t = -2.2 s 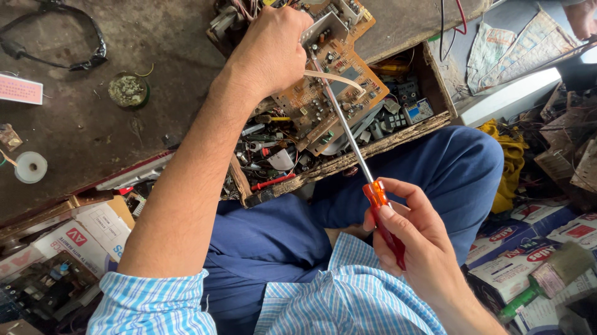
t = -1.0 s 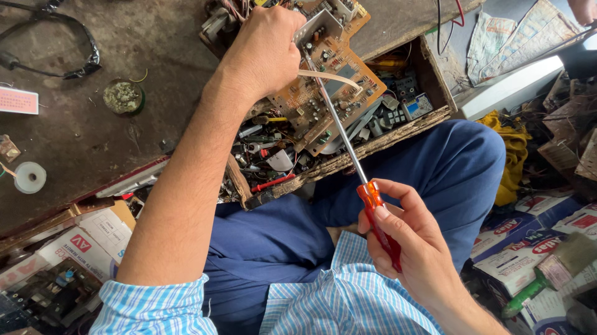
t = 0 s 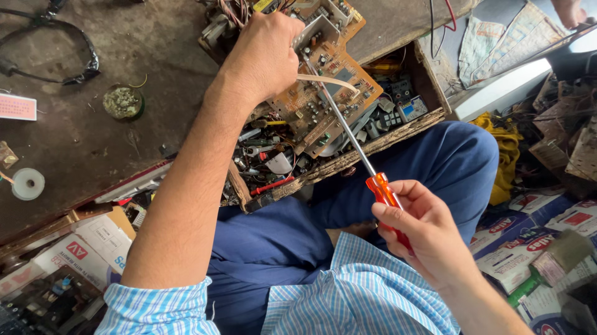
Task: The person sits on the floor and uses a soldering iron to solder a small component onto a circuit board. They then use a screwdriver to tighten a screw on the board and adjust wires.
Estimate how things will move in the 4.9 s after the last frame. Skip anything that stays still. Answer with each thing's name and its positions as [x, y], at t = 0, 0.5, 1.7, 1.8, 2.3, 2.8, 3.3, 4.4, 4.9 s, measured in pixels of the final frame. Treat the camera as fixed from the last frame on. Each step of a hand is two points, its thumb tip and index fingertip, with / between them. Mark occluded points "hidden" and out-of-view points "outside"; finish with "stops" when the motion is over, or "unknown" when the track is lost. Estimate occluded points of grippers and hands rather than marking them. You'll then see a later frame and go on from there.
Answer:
long screwdriver with red-orange handle: [359, 154] [370, 143] [404, 192] [431, 195] [419, 170] [414, 158] [382, 149] [351, 146] [351, 146]
orange-brown circuit board with wires: [312, 63] [310, 64] [314, 62] [311, 67] [298, 71] [303, 60] [300, 61] [270, 83] [215, 98]
left hand: [282, 46]/[296, 48] [285, 46]/[299, 45] [289, 43]/[300, 41] [287, 46]/[298, 45] [256, 74]/[274, 72] [262, 76]/[276, 62] [250, 74]/[275, 54] [263, 84]/[261, 79] [178, 27]/[177, 40]
right hand: [378, 201]/[379, 189] [405, 182]/[398, 183] [469, 228]/[431, 236] [482, 243]/[457, 229] [450, 182]/[441, 161] [418, 159]/[402, 144] [407, 141]/[389, 129] [292, 123]/[271, 105] [33, 154]/[16, 155]

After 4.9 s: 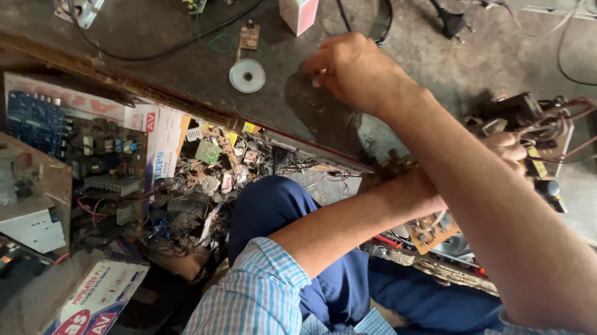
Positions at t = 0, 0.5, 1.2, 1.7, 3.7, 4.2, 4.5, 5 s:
orange-brown circuit board with wires: [485, 177] [492, 182] [551, 186] [560, 178] [511, 189] [522, 186] [528, 185] [540, 182]
left hand: [534, 118]/[519, 123] [527, 161]/[516, 164] [522, 167]/[551, 164] [528, 169]/[556, 163] [491, 163]/[507, 169] unknown
right hand: [311, 77]/[299, 65] [401, 130]/[398, 111] [532, 183]/[530, 176] [516, 174]/[507, 164] [568, 272]/[574, 271] outside outside outside

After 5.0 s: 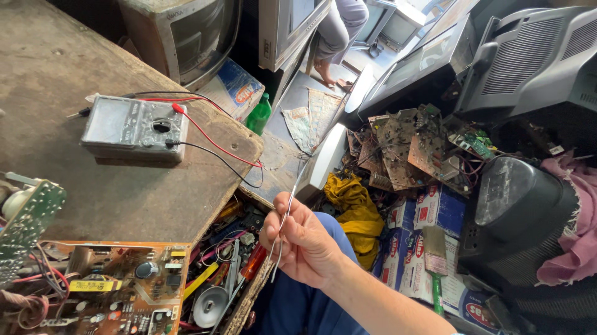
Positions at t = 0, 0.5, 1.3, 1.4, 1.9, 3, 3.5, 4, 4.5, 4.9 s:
orange-brown circuit board with wires: [103, 298] outside [74, 327] [72, 328] [70, 330] [70, 330] [71, 329] [83, 323] [84, 323] [70, 334]
metal tweezers: [284, 228] [205, 241] [125, 314] [120, 317] [113, 320] [97, 317] [120, 301] [203, 192] hidden hidden
left hand: [82, 291]/[97, 269] outside outside outside outside outside outside outside outside outside/[17, 328]
right hand: [294, 220]/[283, 210] [204, 242]/[213, 231] [125, 316]/[112, 315] [127, 315]/[106, 318] [115, 321]/[98, 320] [104, 314]/[82, 314] [121, 296]/[107, 300] [197, 198]/[204, 185] [180, 217]/[175, 211] [142, 249]/[140, 246]

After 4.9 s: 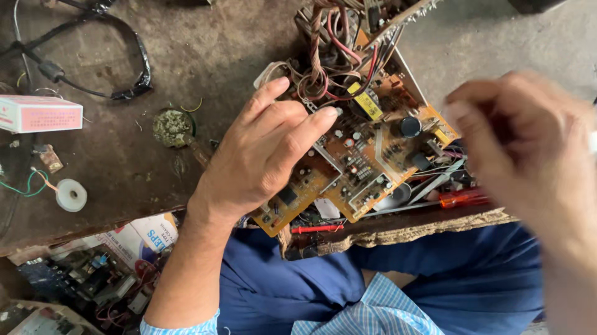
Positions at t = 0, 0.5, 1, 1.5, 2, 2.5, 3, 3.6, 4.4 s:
orange-brown circuit board with wires: [347, 147] [350, 144] [352, 143] [353, 143] [352, 142] [355, 140] stops
left hand: [304, 131]/[330, 106] [303, 128]/[326, 106] [303, 127]/[326, 105] [302, 127]/[327, 101] [307, 131]/[323, 98] [305, 129]/[321, 96] stops
right hand: [448, 109]/[447, 103] [332, 137]/[334, 131] [338, 144]/[331, 143] [347, 151]/[349, 148] [349, 149]/[338, 135] [348, 148]/[319, 119] [349, 147]/[317, 114] [352, 148]/[320, 115] [344, 147]/[326, 127]

